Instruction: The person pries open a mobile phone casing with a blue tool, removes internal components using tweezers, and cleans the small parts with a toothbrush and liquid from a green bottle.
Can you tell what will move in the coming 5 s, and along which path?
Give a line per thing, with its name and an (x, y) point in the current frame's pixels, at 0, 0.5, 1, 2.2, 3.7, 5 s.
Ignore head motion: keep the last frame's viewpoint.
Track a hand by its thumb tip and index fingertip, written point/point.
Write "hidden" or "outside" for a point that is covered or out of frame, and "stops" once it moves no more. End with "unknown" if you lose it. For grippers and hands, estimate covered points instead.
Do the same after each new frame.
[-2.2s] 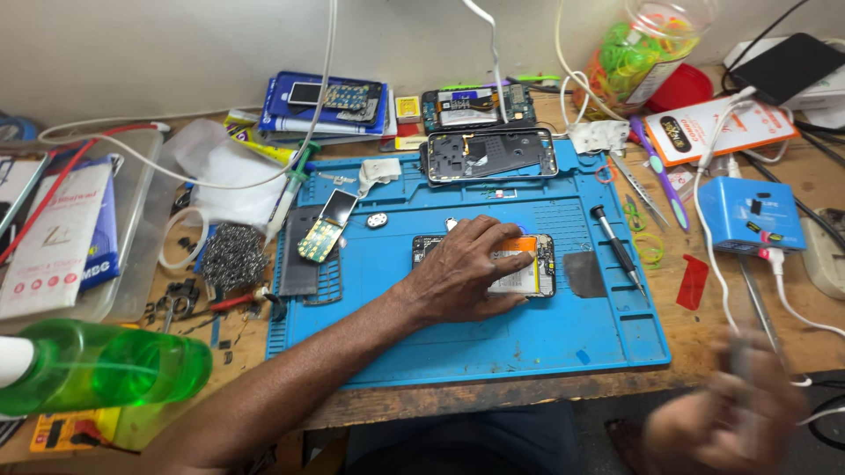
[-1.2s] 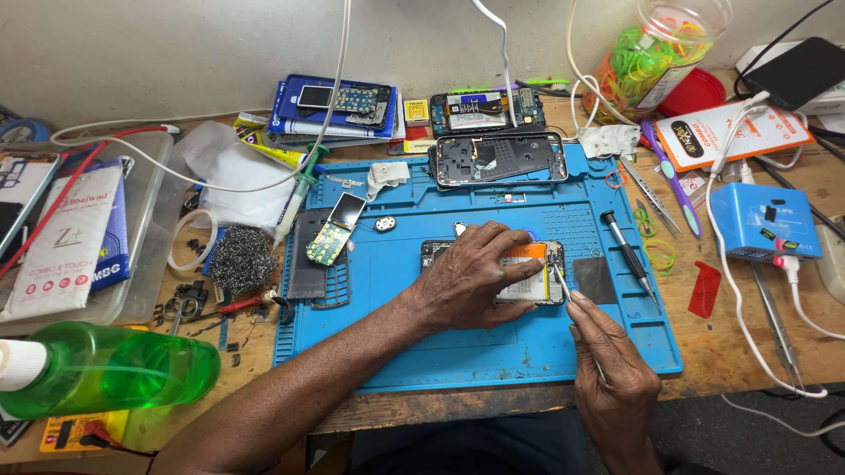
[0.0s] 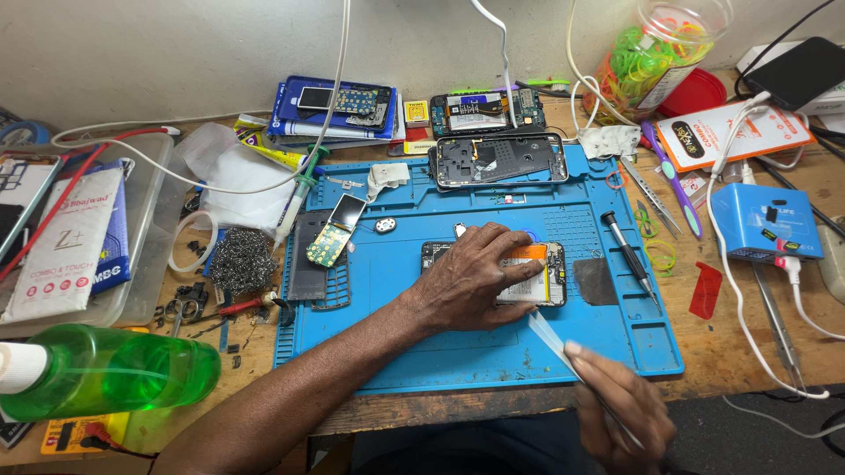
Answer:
metal tweezers: (588, 381) (604, 387) (602, 382) hidden hidden (586, 321)
small circuit board: (558, 272) (558, 272) (558, 272) (531, 271) (527, 269) (553, 235)
opened phone with white and orange battery: (494, 273) (487, 271) (484, 271) (477, 278) stops
left hand: (530, 312)/(540, 267) (525, 307)/(532, 265) (521, 305)/(525, 265) (519, 308)/(515, 265) (519, 315)/(516, 259) (517, 310)/(507, 259)
right hand: (578, 373)/(581, 360) (600, 387)/(610, 371) (597, 379)/(606, 366) (543, 280)/(550, 270) (544, 279)/(548, 267) (563, 223)/(560, 215)

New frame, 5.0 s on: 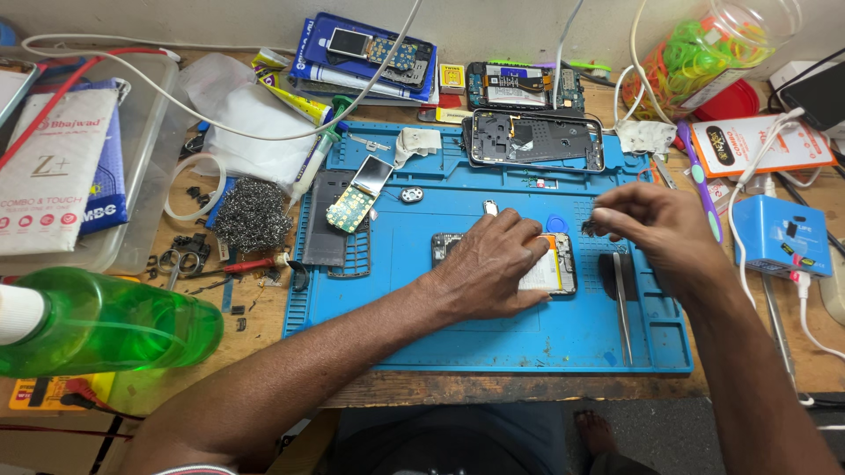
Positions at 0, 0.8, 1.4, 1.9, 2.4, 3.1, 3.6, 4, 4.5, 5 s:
small circuit board: (597, 228) (554, 215) (522, 195) (520, 201) (520, 202) (529, 196) (580, 211) (583, 275) (530, 297) (521, 294)
opened phone with white and orange battery: (504, 264) (505, 256) (505, 256) (505, 256) (505, 256) (505, 256) (502, 250) (509, 253) (518, 234) (518, 234)
left hand: (542, 300)/(539, 247) (538, 205)/(540, 196) (505, 200)/(510, 192) (505, 204)/(508, 198) (507, 206)/(507, 201) (509, 203)/(510, 195) (518, 292)/(524, 218) (486, 289)/(500, 219) (484, 197)/(494, 186) (462, 189)/(458, 190)
right hand: (602, 217)/(597, 209) (565, 236)/(572, 212) (538, 208)/(537, 186) (539, 210)/(536, 192) (538, 211)/(535, 193) (548, 200)/(546, 184) (600, 212)/(592, 199) (605, 279)/(599, 259) (548, 307)/(544, 290) (540, 301)/(539, 286)

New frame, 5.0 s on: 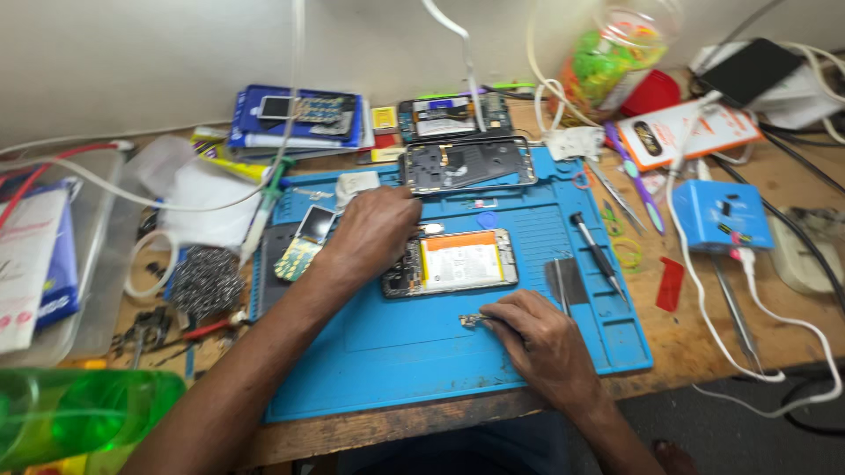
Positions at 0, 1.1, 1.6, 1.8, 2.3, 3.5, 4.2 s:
small black and silver speaker module: (429, 228) (427, 208) stops
left hand: (407, 221)/(404, 224) (437, 301)/(436, 228) (474, 303)/(497, 247) (476, 303)/(492, 251) (476, 299)/(487, 248) stops
right hand: (492, 324)/(488, 308) (493, 321)/(490, 295) (574, 310)/(580, 288) (568, 310)/(574, 288) (566, 307)/(572, 285) (568, 311)/(571, 289) (567, 312)/(570, 292)

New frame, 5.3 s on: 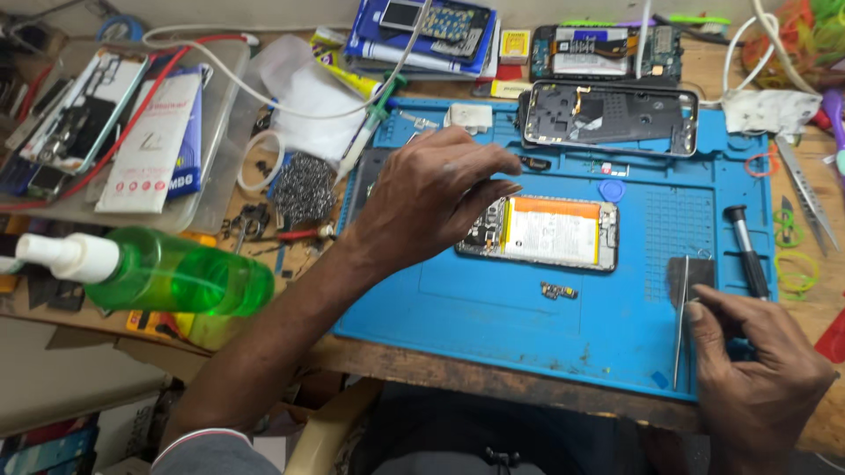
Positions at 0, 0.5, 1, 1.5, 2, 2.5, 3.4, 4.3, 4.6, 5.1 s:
green spray bottle: (165, 272) (165, 272) (165, 272) (162, 293) (392, 288) (399, 275) (378, 289) (385, 276) stops
purple toothbrush: (836, 125) (836, 125) (836, 125) (836, 125) (836, 125) (836, 125) hidden (410, 303) (400, 306) (396, 315)
left hand: (508, 193)/(511, 171) (513, 316)/(529, 285) (428, 279)/(350, 235) (225, 267)/(89, 231) (453, 292)/(364, 238) (444, 283)/(367, 219) (435, 289)/(356, 217) (441, 278)/(356, 210) (440, 286)/(356, 213) (442, 290)/(357, 215)
right hand: (694, 307)/(706, 294) outside outside (683, 252)/(683, 239) outside (788, 260)/(792, 246) unknown

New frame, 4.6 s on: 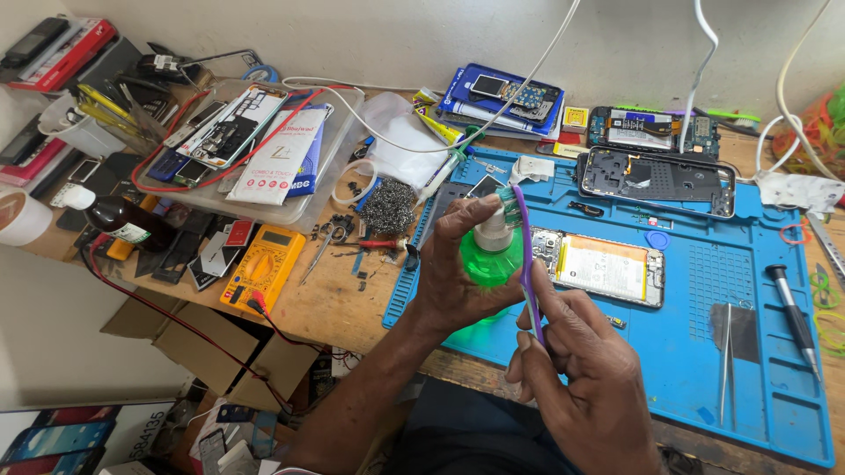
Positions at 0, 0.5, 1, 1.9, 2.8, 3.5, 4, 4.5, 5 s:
green spray bottle: (492, 261) (494, 260) (486, 248) (301, 243) stops
purple toothbrush: (528, 264) (528, 267) (564, 278) (727, 362) (706, 336) (686, 349) (670, 343) (673, 345) (677, 346)
left hand: (537, 280)/(489, 201) (538, 283)/(490, 202) (521, 276)/(464, 202) (468, 317)/(481, 304) (574, 309)/(608, 306) (609, 344)/(640, 294) stops
right hand: (524, 343)/(529, 264) (520, 348)/(536, 265) (547, 340)/(545, 300) (741, 391)/(745, 360) (711, 357)/(711, 332) (683, 369)/(676, 342) (677, 366)/(665, 344) (679, 371)/(666, 345) (680, 373)/(669, 347)

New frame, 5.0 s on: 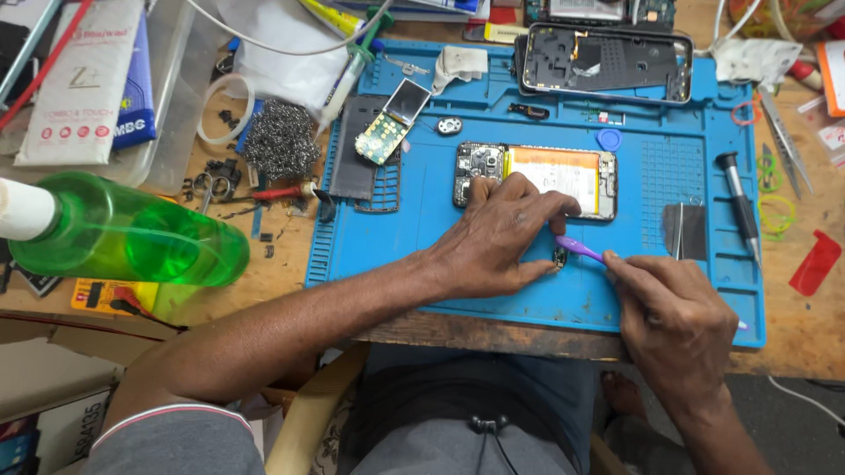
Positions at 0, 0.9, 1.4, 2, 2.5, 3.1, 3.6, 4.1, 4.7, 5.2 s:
small circuit board: (560, 253) (558, 254) (561, 256) (551, 249) (555, 254) (565, 265) (560, 249) (554, 233) (545, 237) (539, 250)
purple toothbrush: (621, 268) (623, 284) (614, 278) (620, 287) (633, 283) (639, 281) (666, 299) (633, 264) (603, 259) (590, 269)
left hand: (551, 277)/(575, 213) (524, 290)/(557, 257) (531, 298)/(556, 258) (530, 295)/(554, 257) (531, 296)/(553, 264) (534, 298)/(559, 272) (568, 265)/(566, 254) (524, 210)/(564, 213) (497, 215)/(550, 211) (488, 213)/(548, 214)
right hand: (619, 287)/(609, 264) (621, 299)/(616, 267) (613, 296)/(603, 260) (623, 309)/(611, 272) (618, 296)/(606, 266) (631, 308)/(624, 275) (655, 305)/(662, 275) (617, 280)/(616, 247) (598, 280)/(584, 248) (602, 284)/(584, 256)

